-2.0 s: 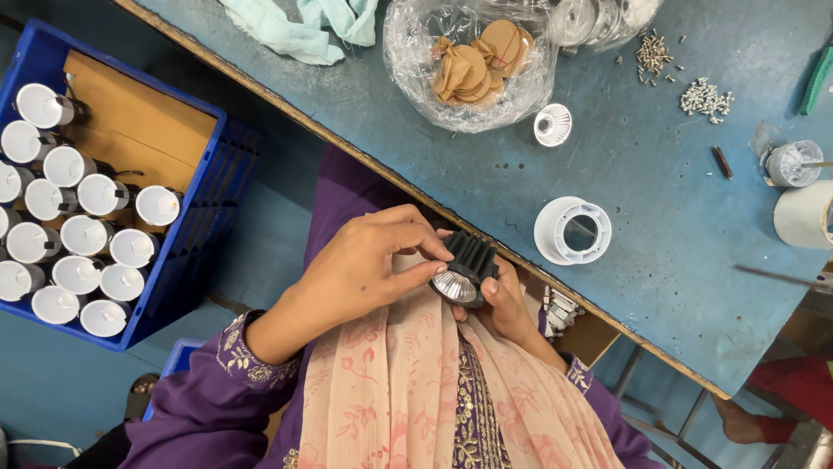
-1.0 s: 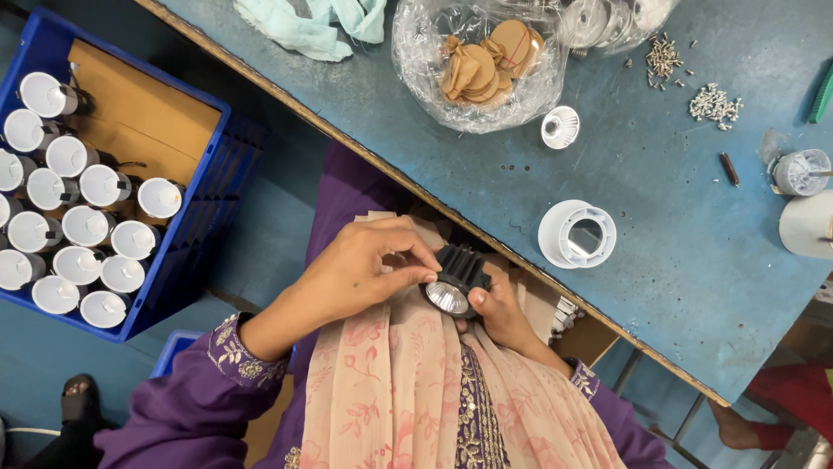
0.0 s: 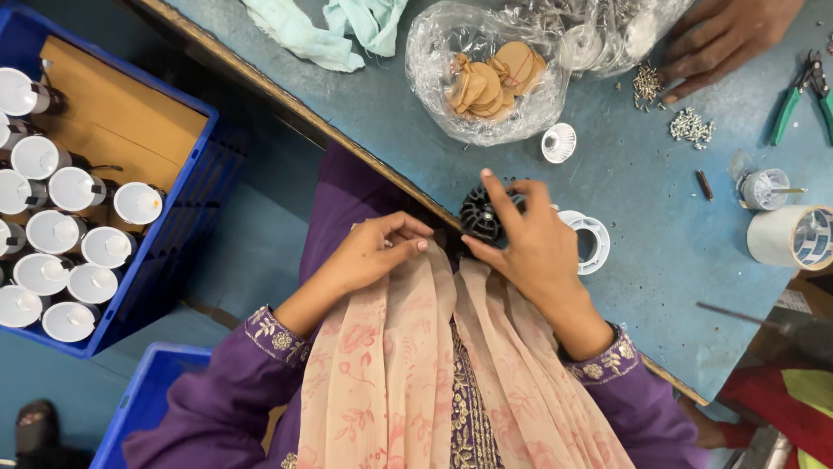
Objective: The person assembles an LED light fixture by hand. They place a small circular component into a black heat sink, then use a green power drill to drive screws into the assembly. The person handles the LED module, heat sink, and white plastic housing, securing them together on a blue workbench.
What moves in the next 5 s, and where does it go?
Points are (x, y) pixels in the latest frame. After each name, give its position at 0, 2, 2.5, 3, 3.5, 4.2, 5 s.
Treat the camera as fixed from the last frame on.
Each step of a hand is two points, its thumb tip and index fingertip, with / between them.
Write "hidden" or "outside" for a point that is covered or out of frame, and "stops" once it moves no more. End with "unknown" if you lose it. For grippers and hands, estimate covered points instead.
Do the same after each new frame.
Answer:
black finned heat sink with LED reflector: (492, 212) (472, 282) (481, 303) (483, 307) (483, 309) (481, 313) (480, 305)
short dark metal tool bit: (704, 185) hidden (531, 301) (533, 302) (529, 305) (524, 310) (521, 296)
left hand: (424, 246)/(427, 235) (470, 307)/(493, 258) (490, 349)/(501, 285) (493, 353)/(505, 289) (491, 355)/(504, 293) (490, 358)/(504, 299) (501, 362)/(498, 275)
right hand: (468, 239)/(489, 171) (801, 327)/(818, 323) (549, 302)/(547, 295) (544, 299)/(540, 293) (538, 306)/(538, 301) (529, 312)/(534, 305) (529, 302)/(525, 302)

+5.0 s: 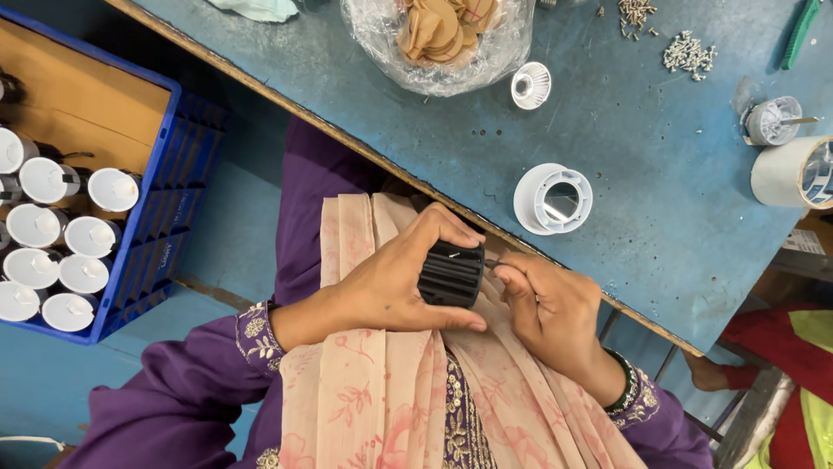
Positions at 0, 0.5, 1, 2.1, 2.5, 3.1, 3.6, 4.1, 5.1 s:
black finned heat sink with LED reflector: (452, 274) (430, 250) (426, 235) (437, 218) (436, 222) (442, 227) (403, 125) (344, 80) (345, 89)
short dark metal tool bit: (492, 262) (519, 209) (462, 272) (633, 145) stops
left hand: (476, 331)/(469, 240) (427, 260)/(445, 217) (411, 241)/(442, 198) (393, 198)/(449, 183) (397, 219)/(449, 182) (401, 217)/(451, 189) (373, 131)/(388, 88) (311, 86)/(327, 44) (317, 96)/(332, 57)
right hand: (506, 266)/(503, 266) (534, 210)/(510, 216) (474, 280)/(480, 262) (488, 235)/(514, 202) (552, 220)/(574, 196) (426, 333)/(421, 260) (548, 255)/(561, 233) (520, 229)/(553, 190) (524, 240)/(575, 191)

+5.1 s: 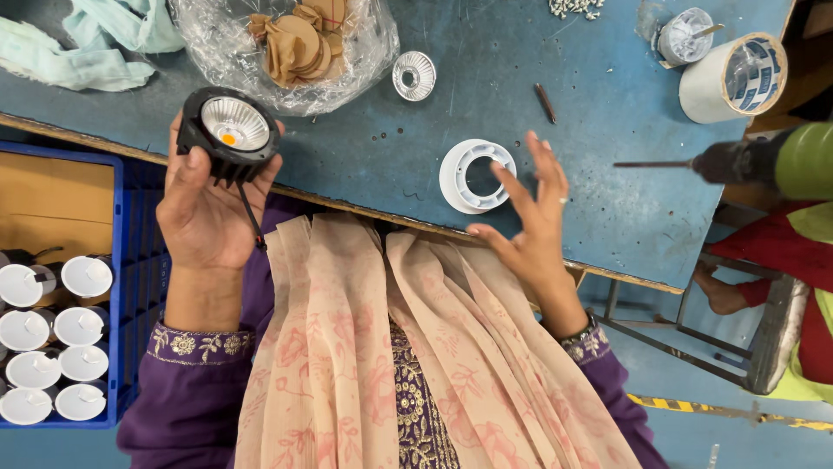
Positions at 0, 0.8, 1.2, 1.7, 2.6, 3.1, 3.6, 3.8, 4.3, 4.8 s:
black finned heat sink with LED reflector: (229, 133) (233, 132) (230, 136) (230, 140) (231, 142) (239, 149) (238, 155) (237, 154) (250, 152) (390, 248)
left hand: (195, 150)/(209, 104) (201, 146)/(211, 102) (200, 147)/(211, 105) (201, 153)/(210, 108) (204, 156)/(210, 109) (211, 159)/(216, 115) (211, 168)/(215, 115) (210, 168)/(214, 116) (226, 165)/(232, 118) (362, 295)/(379, 183)
right hand: (469, 226)/(503, 164) (475, 224)/(504, 201) (501, 214)/(541, 192) (481, 214)/(505, 193) (485, 210)/(490, 203) (472, 220)/(482, 200) (484, 216)/(496, 206) (473, 214)/(483, 199) (498, 208)/(517, 208) (529, 195)/(526, 182)

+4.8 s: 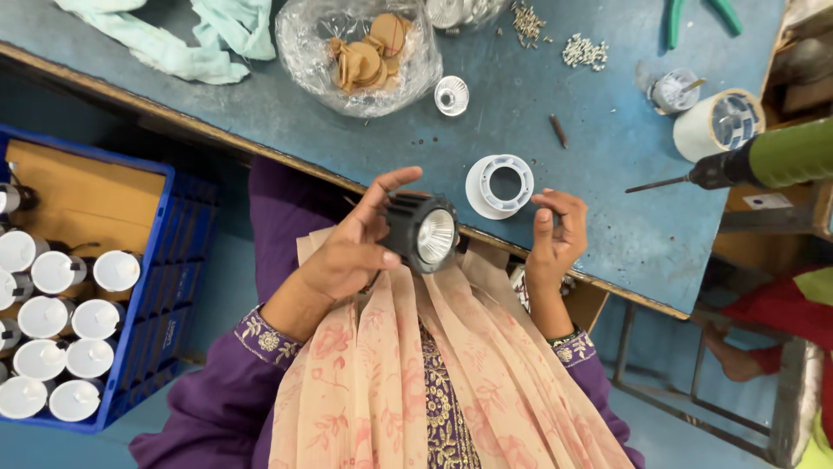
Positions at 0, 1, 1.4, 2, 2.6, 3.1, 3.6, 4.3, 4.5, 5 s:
black finned heat sink with LED reflector: (419, 232) (506, 185) (505, 185) (466, 173) (456, 185) (466, 198) (465, 206) (448, 209) stops
white plastic ring housing: (500, 186) (494, 203) (496, 201) (505, 157) stops
left hand: (392, 267)/(414, 178) (482, 182)/(539, 176) (484, 182)/(533, 171) (428, 172)/(471, 134) (418, 177)/(462, 149) (435, 201)/(468, 151) (442, 217)/(469, 160) (440, 206)/(452, 172) (443, 209)/(453, 169) (437, 207)/(452, 164)
right hand: (542, 209)/(539, 201) (469, 219)/(546, 173) (467, 221)/(540, 176) (505, 209)/(527, 154) (462, 202)/(478, 142) (453, 221)/(464, 161) (455, 236)/(462, 171) (472, 211)/(457, 173) (470, 214)/(461, 173) (466, 224)/(458, 169)

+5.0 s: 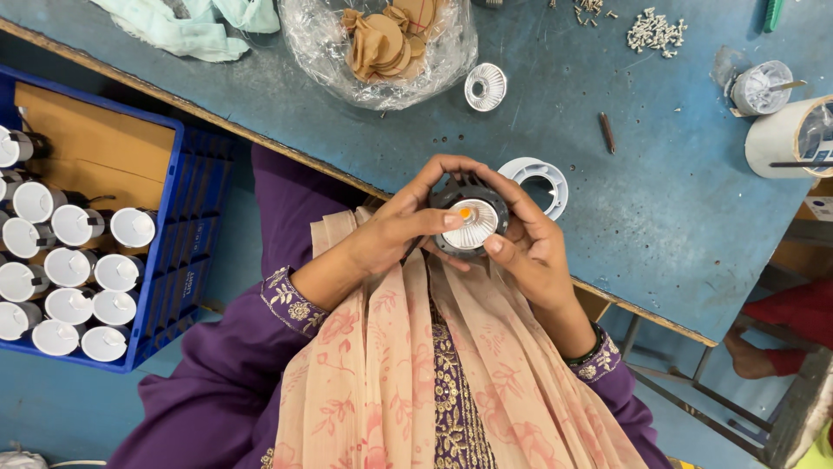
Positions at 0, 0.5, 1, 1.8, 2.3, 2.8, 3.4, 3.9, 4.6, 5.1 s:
black finned heat sink with LED reflector: (467, 218) (463, 213) (466, 226) (464, 217) (474, 215) (478, 207) (493, 197) (483, 210) (470, 202) (473, 211)
left hand: (456, 223)/(478, 167) (448, 225)/(470, 169) (455, 246)/(472, 173) (447, 222)/(468, 169) (451, 220)/(473, 169) (451, 193)/(474, 148) (421, 195)/(469, 183) (441, 183)/(480, 196) (445, 216)/(409, 133) (450, 226)/(421, 144)
right hand: (487, 241)/(484, 172) (473, 239)/(473, 171) (490, 229)/(476, 182) (491, 210)/(473, 175) (519, 200)/(493, 164) (588, 214)/(587, 183) (444, 234)/(522, 165) (474, 239)/(502, 160) (499, 209)/(495, 159) (485, 233)/(496, 172)

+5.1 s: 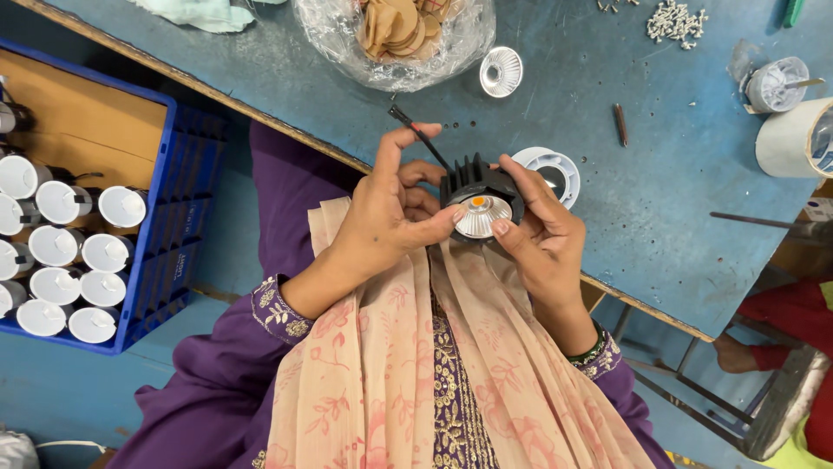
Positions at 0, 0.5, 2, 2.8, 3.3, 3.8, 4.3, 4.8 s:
black finned heat sink with LED reflector: (482, 201) (483, 194) (518, 202) (540, 186) (535, 187) (534, 187) (539, 184) (526, 191)
white plastic ring housing: (548, 177) (548, 177) (548, 177) (537, 186) (539, 188) (540, 189) (530, 188) (516, 193)
left hand: (459, 216)/(431, 129) (428, 170)/(441, 141) (498, 246)/(538, 152) (529, 223)/(568, 157) (526, 220)/(563, 156) (519, 221)/(557, 155) (505, 226)/(529, 123) (521, 224)/(527, 127)
right hand: (493, 223)/(507, 161) (511, 215)/(510, 152) (522, 229)/(580, 183) (498, 222)/(583, 174) (495, 222)/(579, 174) (505, 224)/(577, 176) (608, 149)/(611, 102) (533, 113)/(547, 79)

